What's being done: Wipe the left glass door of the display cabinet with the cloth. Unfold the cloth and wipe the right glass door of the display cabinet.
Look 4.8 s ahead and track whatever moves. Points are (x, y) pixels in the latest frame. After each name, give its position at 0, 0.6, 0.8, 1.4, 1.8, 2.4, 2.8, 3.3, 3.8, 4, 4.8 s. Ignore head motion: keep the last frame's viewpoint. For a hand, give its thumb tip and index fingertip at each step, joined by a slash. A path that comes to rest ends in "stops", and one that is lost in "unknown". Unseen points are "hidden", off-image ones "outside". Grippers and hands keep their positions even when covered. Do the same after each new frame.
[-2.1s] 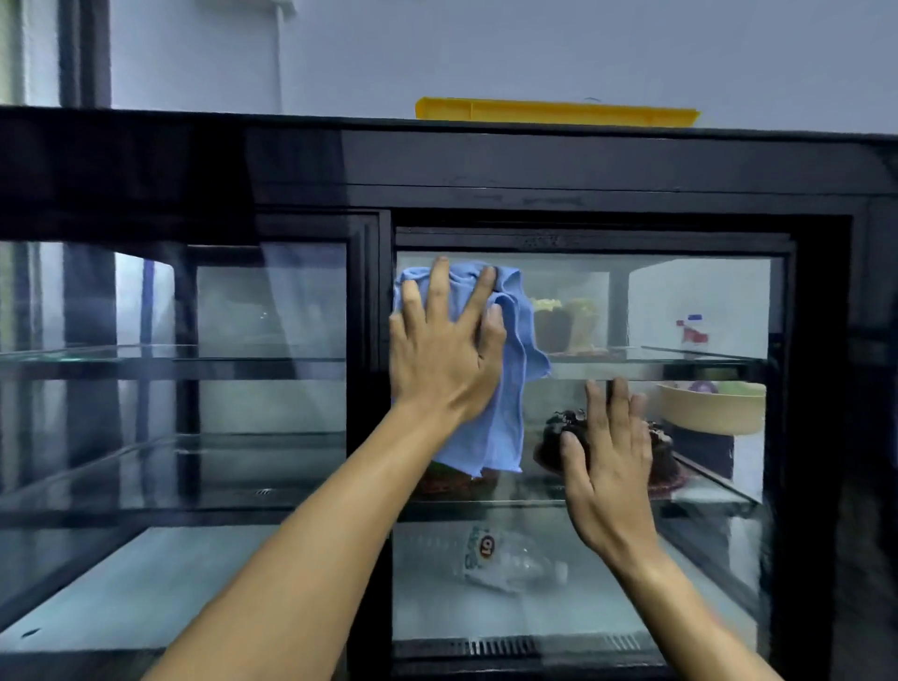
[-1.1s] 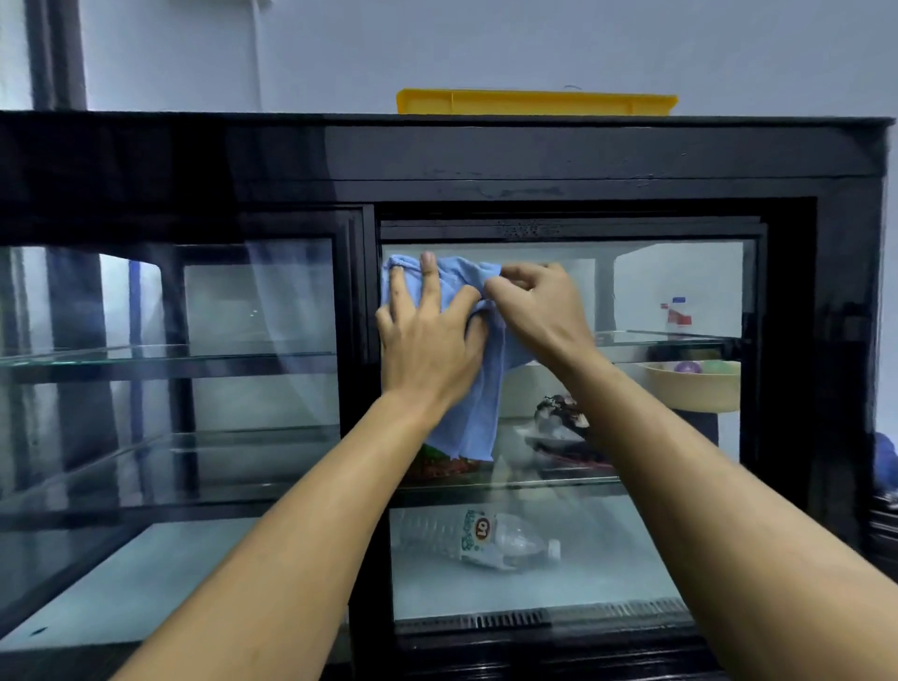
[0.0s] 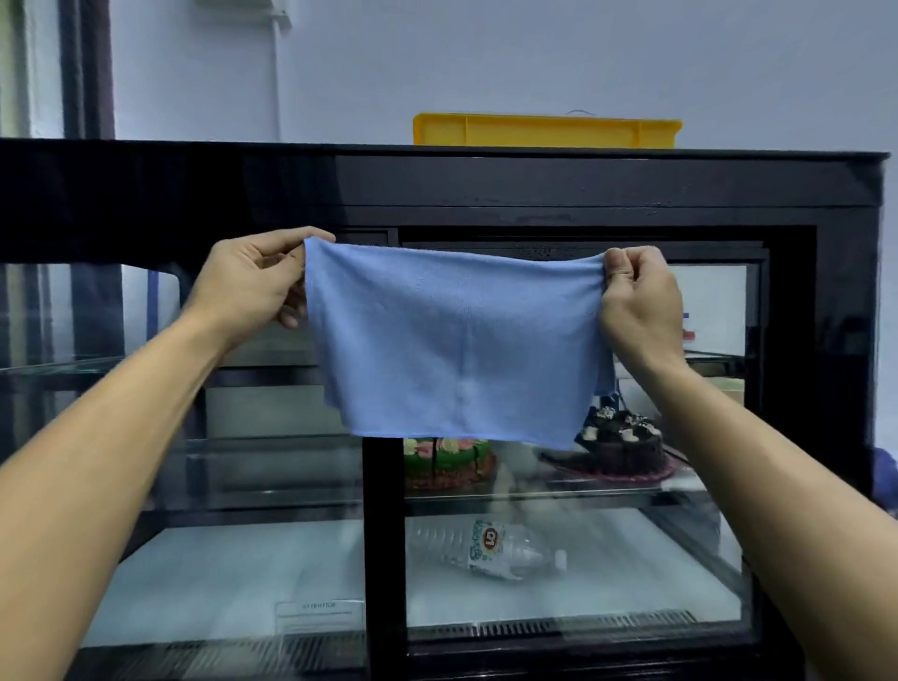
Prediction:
blue cleaning cloth: (460, 341) (452, 350) (438, 340) (468, 341) (485, 376) (468, 419) (467, 429) (471, 420) (492, 313) (484, 320) (465, 309)
left hand: (306, 245)/(331, 240) (307, 239)/(311, 233) (289, 223)/(295, 221) (302, 250)/(325, 245) (405, 261)/(408, 251) (497, 321)/(488, 317) (455, 303)/(461, 299) (409, 339)/(411, 330) (424, 253)/(428, 250) (411, 263)/(415, 239) (352, 263)/(348, 204)
right hand: (619, 248)/(610, 269) (600, 264)/(586, 264) (597, 275)/(592, 262) (618, 245)/(624, 234) (555, 268)/(559, 264) (478, 323)/(490, 320) (518, 395)/(529, 389) (522, 346)/(522, 333) (499, 275)/(525, 220) (442, 322)/(459, 266) (424, 295)/(436, 245)

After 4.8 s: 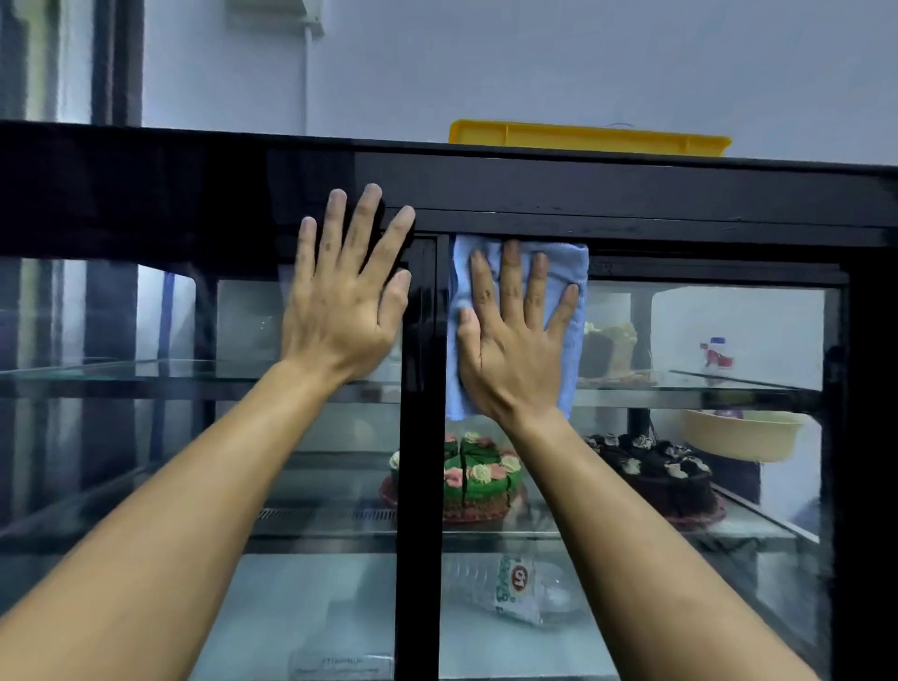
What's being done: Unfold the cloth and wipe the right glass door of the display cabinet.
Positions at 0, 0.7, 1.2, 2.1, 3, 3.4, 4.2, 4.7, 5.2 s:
blue cleaning cloth: (516, 326) (630, 331) (628, 329) (543, 354) (534, 391) (808, 396) (808, 430) (516, 420) (512, 650)
left hand: (397, 271)/(396, 206) (423, 281)/(412, 222) (420, 293)/(410, 225) (417, 299)/(419, 230) (451, 301)/(468, 254) (456, 312)/(466, 255) (470, 317)/(500, 271) (480, 319)/(505, 271) (475, 336)/(515, 275)
right hand: (471, 309)/(487, 255) (594, 296)/(628, 259) (584, 316)/(593, 261) (501, 339)/(506, 287) (483, 373)/(499, 318) (783, 361)/(809, 336) (784, 393)/(816, 368) (464, 407)/(480, 356) (453, 634)/(454, 575)

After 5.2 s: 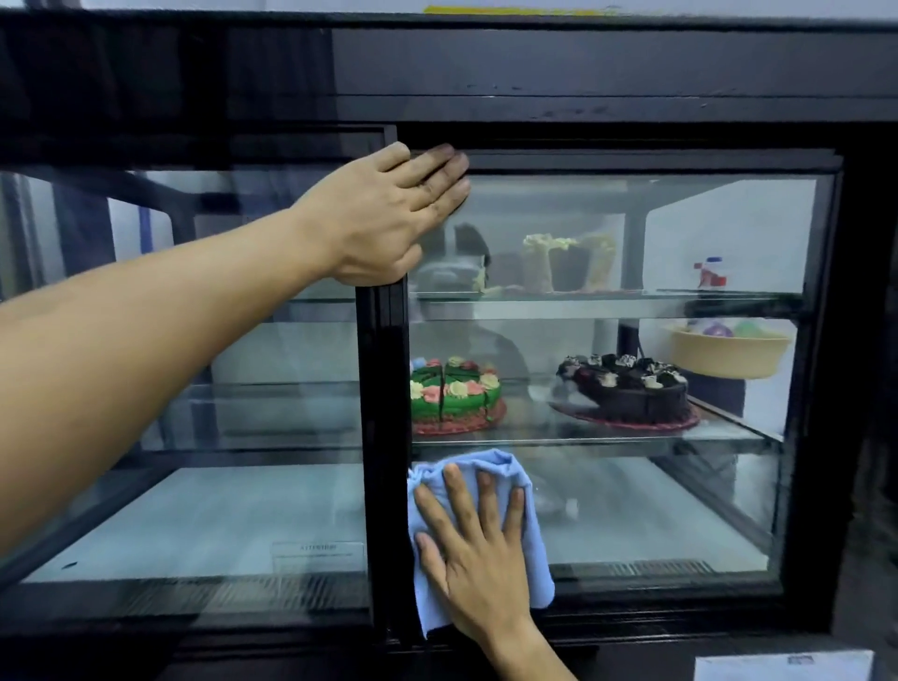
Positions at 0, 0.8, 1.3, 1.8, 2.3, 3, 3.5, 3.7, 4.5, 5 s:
blue cleaning cloth: (478, 538) (607, 403) (671, 450) (655, 465) (515, 488) (667, 504) (737, 487) (747, 508) (769, 527) (465, 585)
left hand: (426, 236)/(471, 170) (470, 268)/(501, 192) (480, 293)/(507, 204) (504, 307)/(515, 210) (509, 312)/(515, 211) (511, 327)/(543, 251) (503, 362)/(552, 302) (506, 362)/(555, 301) (505, 366)/(556, 300) (503, 374)/(554, 301)
right hand: (424, 526)/(426, 476) (562, 390)/(571, 338) (637, 413)/(681, 387) (610, 449)/(621, 398) (477, 456)/(510, 412) (644, 462)/(687, 451) (698, 461)/(731, 421) (727, 476)/(768, 463) (754, 506)/(805, 490) (466, 540)/(498, 554)

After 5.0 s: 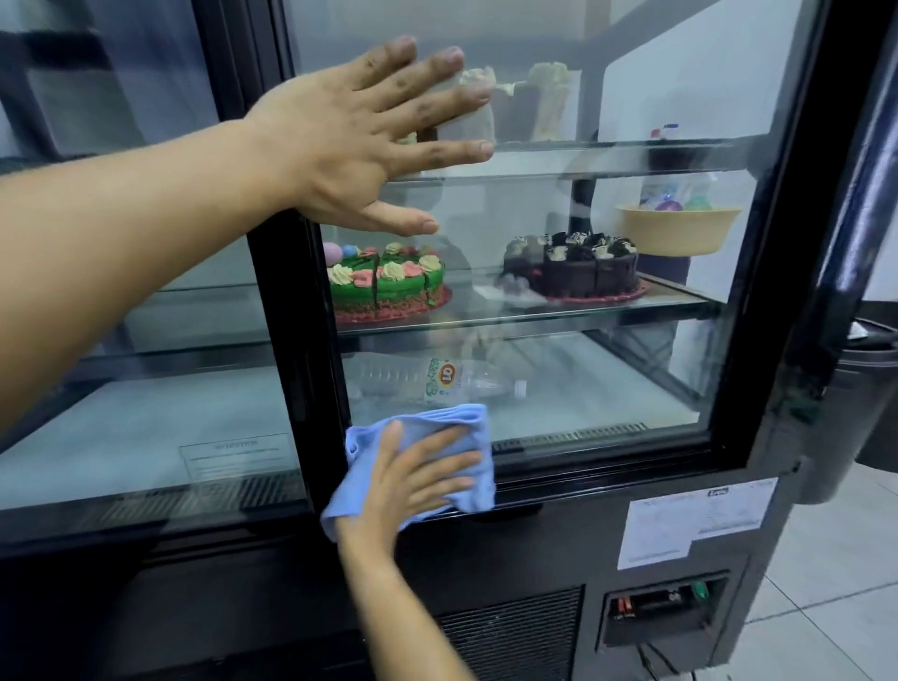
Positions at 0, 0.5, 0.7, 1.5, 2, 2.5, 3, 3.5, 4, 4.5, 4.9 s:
blue cleaning cloth: (414, 466) (674, 417) (559, 335) (459, 464) (470, 459) (485, 366) (534, 399) (692, 384) (715, 29) outside (684, 5)
left hand: (432, 222)/(492, 125) (431, 224)/(492, 129) (437, 209)/(492, 125) (435, 213)/(490, 130) (439, 219)/(495, 130) (438, 214)/(493, 124) (440, 216)/(497, 121) (444, 203)/(497, 116) (452, 188)/(468, 57) (452, 192)/(435, 46) (385, 90)/outside
right hand: (411, 423)/(447, 435) (638, 387)/(701, 388) (529, 303)/(571, 289) (436, 507)/(409, 458) (446, 492)/(414, 454) (459, 391)/(431, 351) (495, 379)/(537, 339) (658, 357)/(703, 343) (667, 23)/outside outside outside

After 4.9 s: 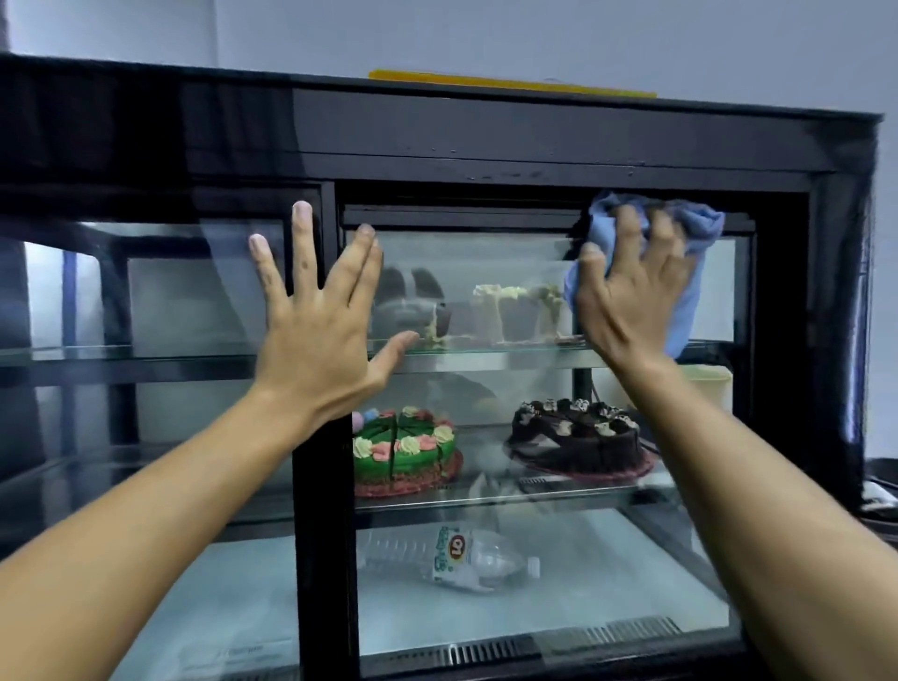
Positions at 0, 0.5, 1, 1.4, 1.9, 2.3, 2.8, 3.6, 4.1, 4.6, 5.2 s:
blue cleaning cloth: (643, 274) (467, 262) (494, 269) (614, 268) (706, 273) (735, 278) (740, 502) (734, 477) (542, 666) (714, 639) (715, 636)
left hand: (416, 332)/(369, 235) (366, 316)/(346, 253) (363, 315)/(350, 263) (396, 322)/(365, 245) (461, 283)/(443, 210) (458, 283)/(441, 212) (476, 361)/(452, 292) (481, 362)/(456, 293) (494, 377)/(484, 307) (494, 377)/(487, 306) (516, 467)/(551, 401)
right hand: (596, 248)/(623, 212) (423, 251)/(421, 209) (447, 253)/(452, 206) (569, 264)/(580, 213) (662, 256)/(691, 208) (711, 250)/(759, 213) (711, 483)/(748, 440) (704, 454)/(741, 420) (565, 625)/(609, 644) (728, 612)/(761, 638) (715, 594)/(760, 624)

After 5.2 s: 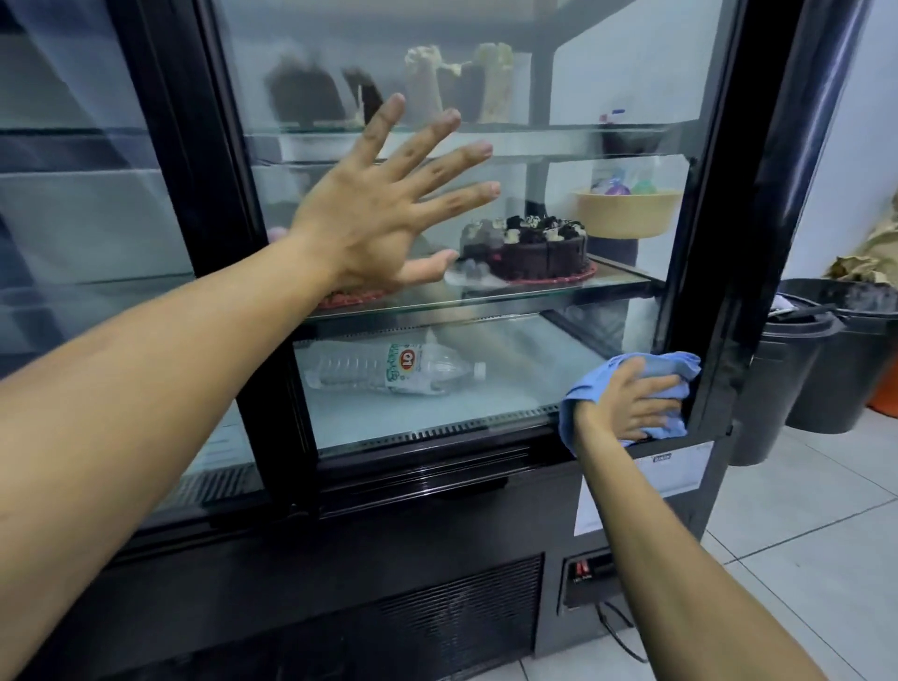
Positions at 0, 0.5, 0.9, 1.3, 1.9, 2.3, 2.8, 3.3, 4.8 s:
blue cleaning cloth: (631, 402) (481, 438) (495, 438) (409, 460) (477, 442) (402, 457) (388, 467) (600, 420) hidden
right hand: (637, 369)/(669, 389) (466, 485)/(433, 448) (481, 481)/(445, 450) (399, 497)/(363, 466) (461, 486)/(426, 450) (384, 512)/(352, 484) (356, 521)/(329, 488) (587, 457)/(552, 421) unknown

